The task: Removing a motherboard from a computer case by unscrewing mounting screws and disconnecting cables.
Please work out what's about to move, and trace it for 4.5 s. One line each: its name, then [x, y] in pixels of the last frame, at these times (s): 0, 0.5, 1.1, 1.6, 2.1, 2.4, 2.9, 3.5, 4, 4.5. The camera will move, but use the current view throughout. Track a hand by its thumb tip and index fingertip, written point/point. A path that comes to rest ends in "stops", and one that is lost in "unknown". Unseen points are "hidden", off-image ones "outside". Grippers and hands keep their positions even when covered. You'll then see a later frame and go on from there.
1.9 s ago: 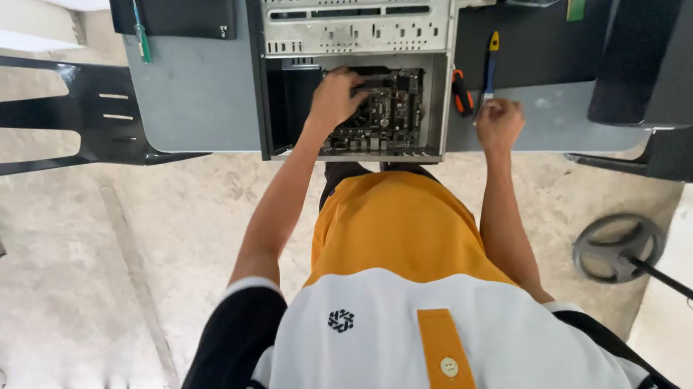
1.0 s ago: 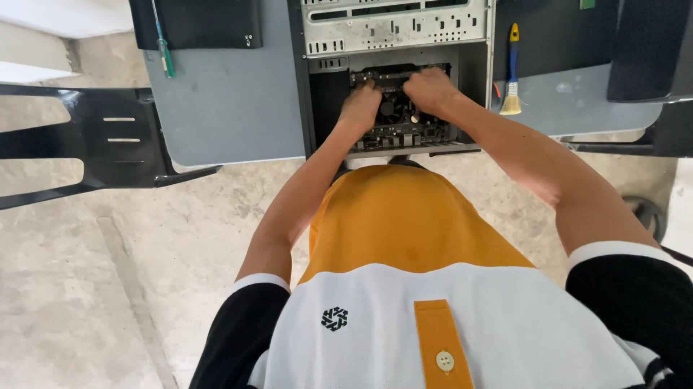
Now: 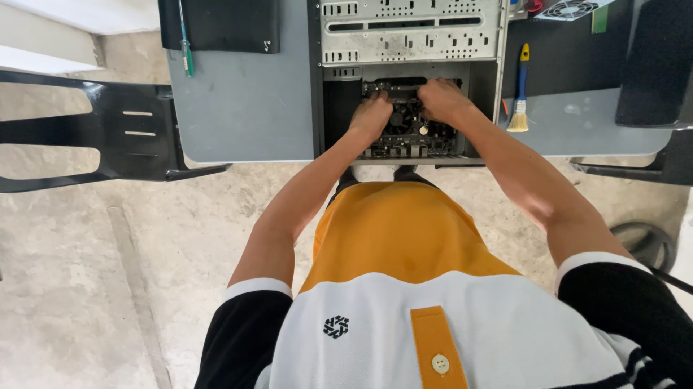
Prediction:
black CPU cooler fan with cable: [402, 117] [406, 117] [407, 112] [401, 111] [395, 112] [390, 112] [391, 111] [387, 93] [481, 191] [617, 52]
left hand: [376, 120]/[383, 104] [381, 119]/[387, 104] [379, 115]/[390, 99] [378, 115]/[377, 101] [375, 113]/[375, 98] [380, 114]/[372, 98] [380, 110]/[375, 110] [371, 92]/[366, 86] [506, 106]/[512, 106] [639, 36]/[631, 37]
right hand: [423, 111]/[432, 111] [430, 105]/[439, 110] [435, 99]/[445, 97] [411, 133]/[404, 84] [417, 124]/[419, 114] [408, 125]/[415, 113] [405, 116]/[409, 107] [399, 88]/[408, 77] [502, 187]/[505, 164] [596, 46]/[602, 36]

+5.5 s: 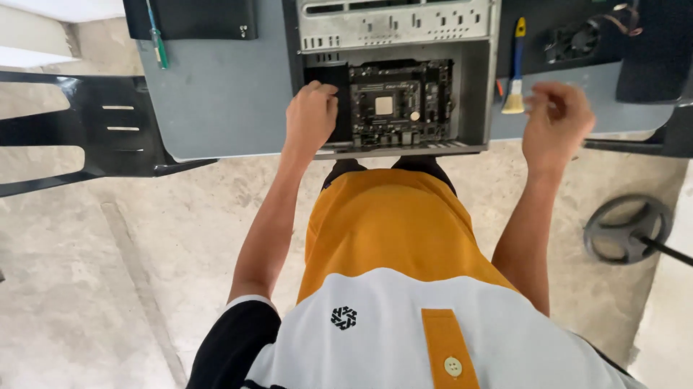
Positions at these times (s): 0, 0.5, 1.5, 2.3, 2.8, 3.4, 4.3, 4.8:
orange and black screwdriver: [499, 89] [499, 89] [499, 89] [499, 89] [499, 89] [537, 100] [459, 88] [369, 77]
left hand: [330, 97]/[336, 93] [341, 112]/[343, 110] [378, 88]/[398, 68] [438, 107]/[435, 108] [382, 114]/[381, 117] [328, 109]/[329, 118] [341, 84]/[336, 93] [342, 87]/[350, 85]
right hand: [544, 98]/[535, 90] [438, 97]/[435, 103] [448, 90]/[450, 87] [521, 148]/[514, 146] [472, 71]/[479, 82] [532, 106]/[543, 87] [457, 83]/[474, 69] [357, 82]/[368, 66]

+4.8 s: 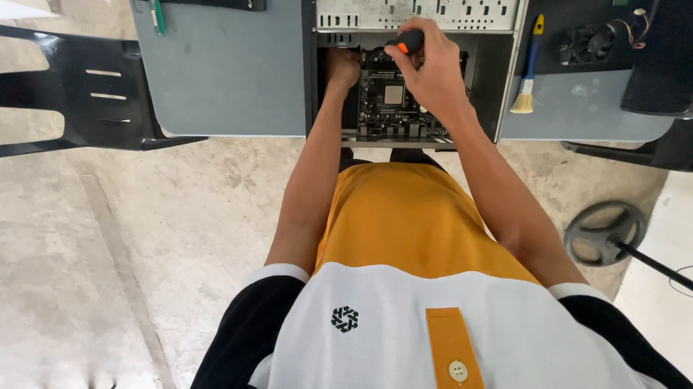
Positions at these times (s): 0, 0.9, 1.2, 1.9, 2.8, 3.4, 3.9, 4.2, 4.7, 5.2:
orange and black screwdriver: [401, 45] [389, 33] [388, 30] [379, 31] [370, 25] [370, 36] [365, 35] [368, 33] [371, 33] [371, 28]
left hand: [356, 61]/[364, 59] [357, 55]/[355, 60] [357, 55]/[359, 61] [361, 54]/[357, 56] [364, 45]/[361, 51] [360, 45]/[357, 50] [362, 44]/[358, 48] stops
right hand: [387, 50]/[401, 33] [374, 38]/[385, 22] [373, 38]/[384, 19] [371, 42]/[373, 26] [355, 27]/outside [367, 26]/outside [364, 26]/[341, 14] [362, 32]/outside [363, 39]/outside [392, 38]/[365, 19]

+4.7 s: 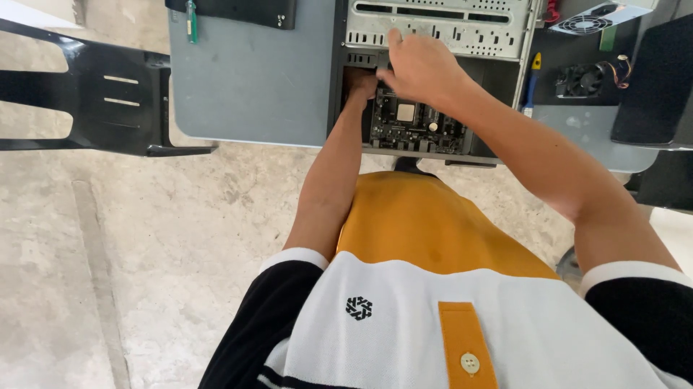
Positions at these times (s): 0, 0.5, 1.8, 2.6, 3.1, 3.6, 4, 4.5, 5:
orange and black screwdriver: [387, 67] [387, 63] [391, 59] [460, 85] [465, 91] [472, 102] [473, 101] [471, 102] [472, 107]
left hand: [371, 77]/[368, 78] [371, 78]/[367, 78] [371, 81]/[367, 82] [369, 84]/[372, 77] [377, 90]/[374, 77] stops
right hand: [378, 72]/[394, 31] [405, 73]/[381, 55] [388, 60]/[393, 51] [457, 80]/[465, 73] [464, 86]/[471, 76] [475, 99]/[480, 90] [476, 99]/[481, 90] [474, 99]/[479, 90] [477, 105]/[479, 95]

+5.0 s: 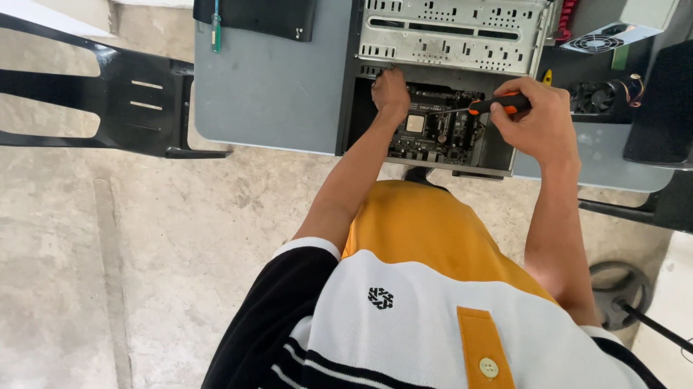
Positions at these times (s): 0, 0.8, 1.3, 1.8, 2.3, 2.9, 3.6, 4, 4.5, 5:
orange and black screwdriver: [491, 107] [489, 112] [511, 109] [555, 113] [572, 128] [514, 148] [494, 145] [506, 145] stops
left hand: [394, 95]/[396, 85] [389, 95]/[394, 80] [415, 131]/[410, 140] [274, 30]/[279, 24] [274, 33]/[273, 27] [422, 136]/[435, 85] [426, 139]/[435, 88] [419, 130]/[435, 89] stops
right hand: [495, 105]/[498, 95] [495, 110]/[496, 102] [522, 108]/[523, 98] [573, 109]/[575, 108] [610, 113]/[599, 124] [505, 147]/[520, 142] [482, 147]/[494, 139] [499, 144]/[511, 139] stops

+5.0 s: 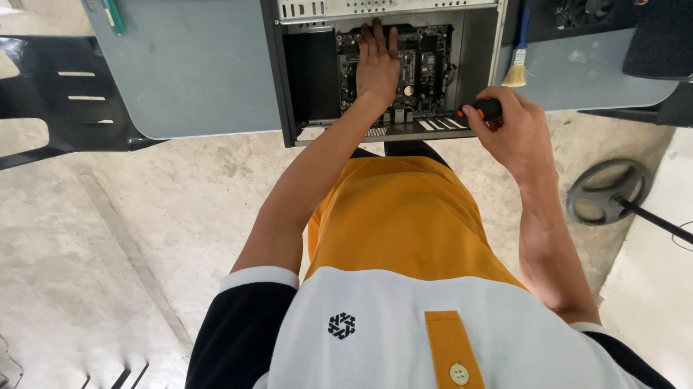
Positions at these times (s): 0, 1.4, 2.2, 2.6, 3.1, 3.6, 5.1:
right hand: [469, 110]/[482, 102] [505, 142]/[471, 148] [491, 131]/[468, 129] [489, 142]/[468, 113] [471, 116]/[485, 110] [458, 129]/[492, 85] [479, 128]/[485, 119]

